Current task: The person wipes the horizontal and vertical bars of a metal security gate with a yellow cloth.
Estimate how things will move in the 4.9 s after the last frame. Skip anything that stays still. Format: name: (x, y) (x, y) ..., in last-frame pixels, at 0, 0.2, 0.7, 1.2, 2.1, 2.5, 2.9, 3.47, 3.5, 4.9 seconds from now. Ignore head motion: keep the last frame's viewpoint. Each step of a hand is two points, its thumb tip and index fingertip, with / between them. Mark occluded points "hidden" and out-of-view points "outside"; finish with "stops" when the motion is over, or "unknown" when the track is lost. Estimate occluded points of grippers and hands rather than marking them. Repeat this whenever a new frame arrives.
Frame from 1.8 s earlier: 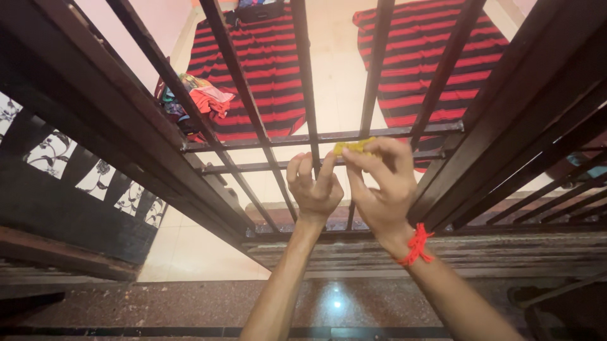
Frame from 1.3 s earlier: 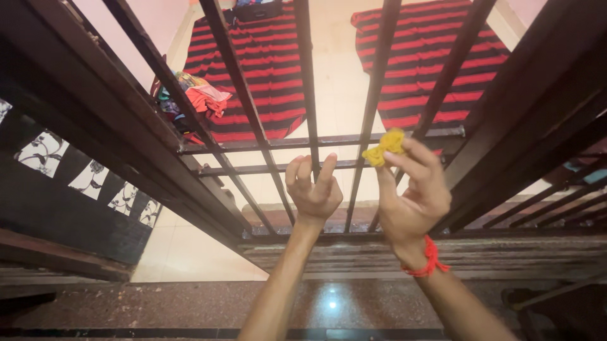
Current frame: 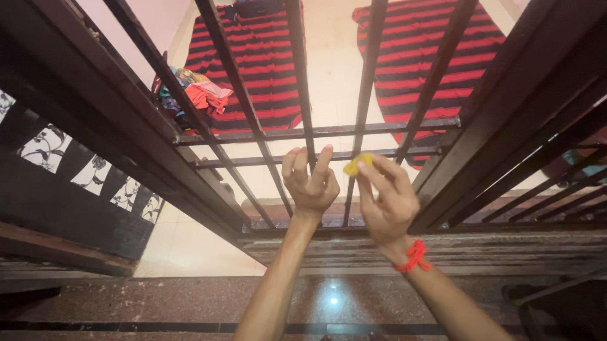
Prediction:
small yellow cloth: (358, 165) (355, 140) (360, 167) (351, 177) (354, 156) (353, 156) (355, 142) (330, 169) (321, 164) (313, 191)
left hand: (321, 166)/(329, 147) (321, 166)/(328, 148) (321, 162)/(326, 148) (323, 166)/(328, 146) (289, 159)/(289, 153) stops
right hand: (357, 172)/(363, 160) (353, 154)/(357, 138) (360, 180)/(360, 167) (351, 187)/(350, 173) (347, 161)/(346, 153) (350, 164)/(349, 152) (352, 153)/(351, 141) (334, 174)/(336, 163) (330, 171)/(332, 160) (308, 197)/(302, 186)

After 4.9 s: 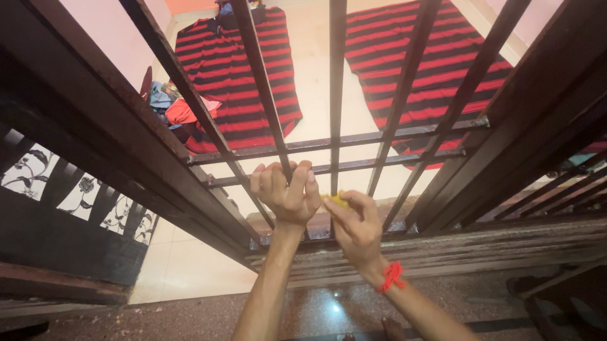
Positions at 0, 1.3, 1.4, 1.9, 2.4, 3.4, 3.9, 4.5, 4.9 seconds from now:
small yellow cloth: (337, 203) (330, 159) (330, 173) (341, 201) (337, 171) (335, 171) (339, 203) (336, 172) (339, 209)
right hand: (331, 209)/(326, 199) (336, 174)/(328, 156) (335, 186)/(328, 171) (340, 209)/(328, 200) (336, 184)/(327, 170) (336, 180)/(328, 169) (337, 213)/(329, 204) (331, 184)/(327, 172) (328, 213)/(330, 206)

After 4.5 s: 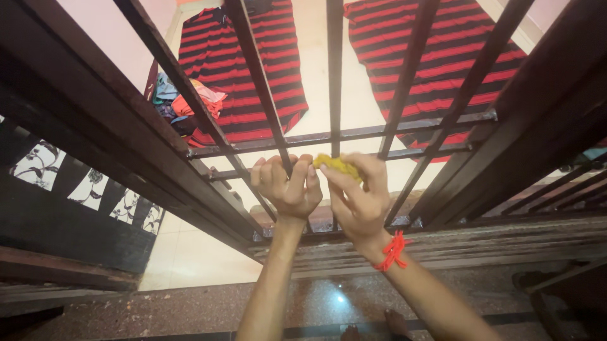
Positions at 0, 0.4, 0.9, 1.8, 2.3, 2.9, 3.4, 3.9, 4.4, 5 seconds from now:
small yellow cloth: (336, 166) (339, 202) (335, 164) (388, 141) (377, 195) (381, 161) (375, 187) (392, 144) (374, 174) (369, 191)
right hand: (331, 177)/(326, 166) (328, 206)/(330, 200) (331, 173)/(328, 165) (383, 147)/(385, 138) (366, 200)/(366, 191) (374, 168)/(382, 161) (374, 195)/(375, 186) (378, 153)/(390, 146) (373, 178)/(387, 170) (364, 194)/(374, 189)

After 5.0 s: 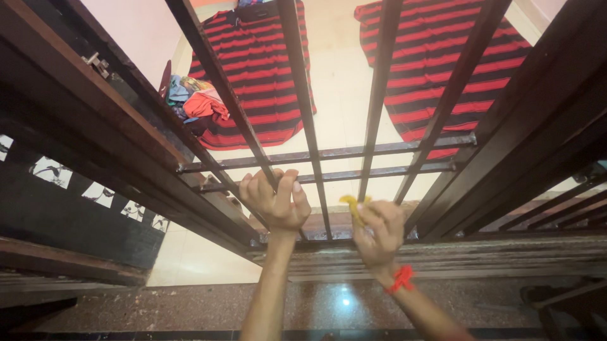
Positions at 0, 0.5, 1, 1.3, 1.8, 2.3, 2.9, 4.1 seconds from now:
small yellow cloth: (355, 207) (327, 199) (311, 170) (323, 204) (310, 163) (327, 212) (318, 169) (324, 206)
left hand: (296, 182)/(295, 170) (296, 183)/(295, 172) (297, 181)/(293, 172) (296, 183)/(294, 171) (295, 181)/(292, 172) (300, 213)/(288, 198) (322, 183)/(314, 173) (330, 209)/(325, 207)
right hand: (351, 209)/(359, 206) (324, 209)/(321, 198) (309, 179)/(307, 172) (318, 209)/(319, 205) (316, 176)/(313, 165) (328, 226)/(323, 216) (431, 163)/(464, 151) (400, 155)/(395, 136)

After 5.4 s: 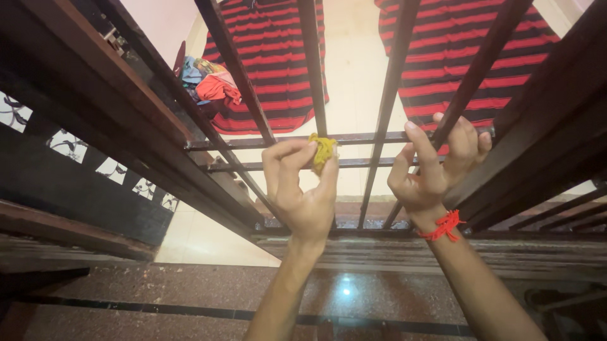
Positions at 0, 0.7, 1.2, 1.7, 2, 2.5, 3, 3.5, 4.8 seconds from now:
small yellow cloth: (323, 151) (324, 162) (326, 189) (322, 147) (322, 159) (325, 178) (326, 181) (325, 161) (313, 183)
left hand: (331, 156)/(312, 149) (334, 163)/(319, 166) (336, 184)/(327, 190) (335, 147)/(314, 151) (336, 153)/(320, 161) (333, 176)/(323, 178) (336, 180)/(326, 183) (336, 162)/(317, 161) (303, 192)/(310, 169)

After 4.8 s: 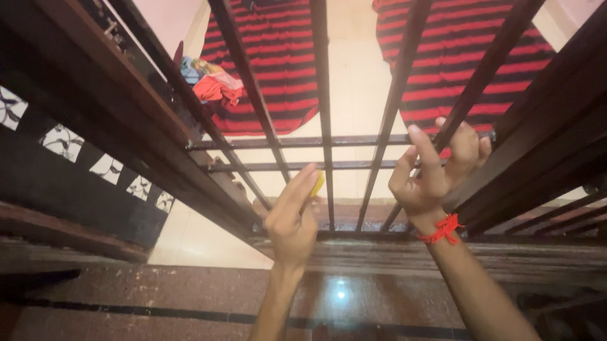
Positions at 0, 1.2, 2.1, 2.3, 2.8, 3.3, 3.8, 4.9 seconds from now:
small yellow cloth: (316, 185) (328, 161) (315, 186) (299, 193) (299, 185) (265, 173) (264, 184) (291, 192)
left hand: (306, 193)/(314, 170) (318, 168)/(335, 157) (322, 198)/(317, 185) (305, 202)/(299, 192) (310, 189)/(314, 173) (271, 163)/(277, 157) (270, 180)/(264, 180) (296, 179)/(289, 173)

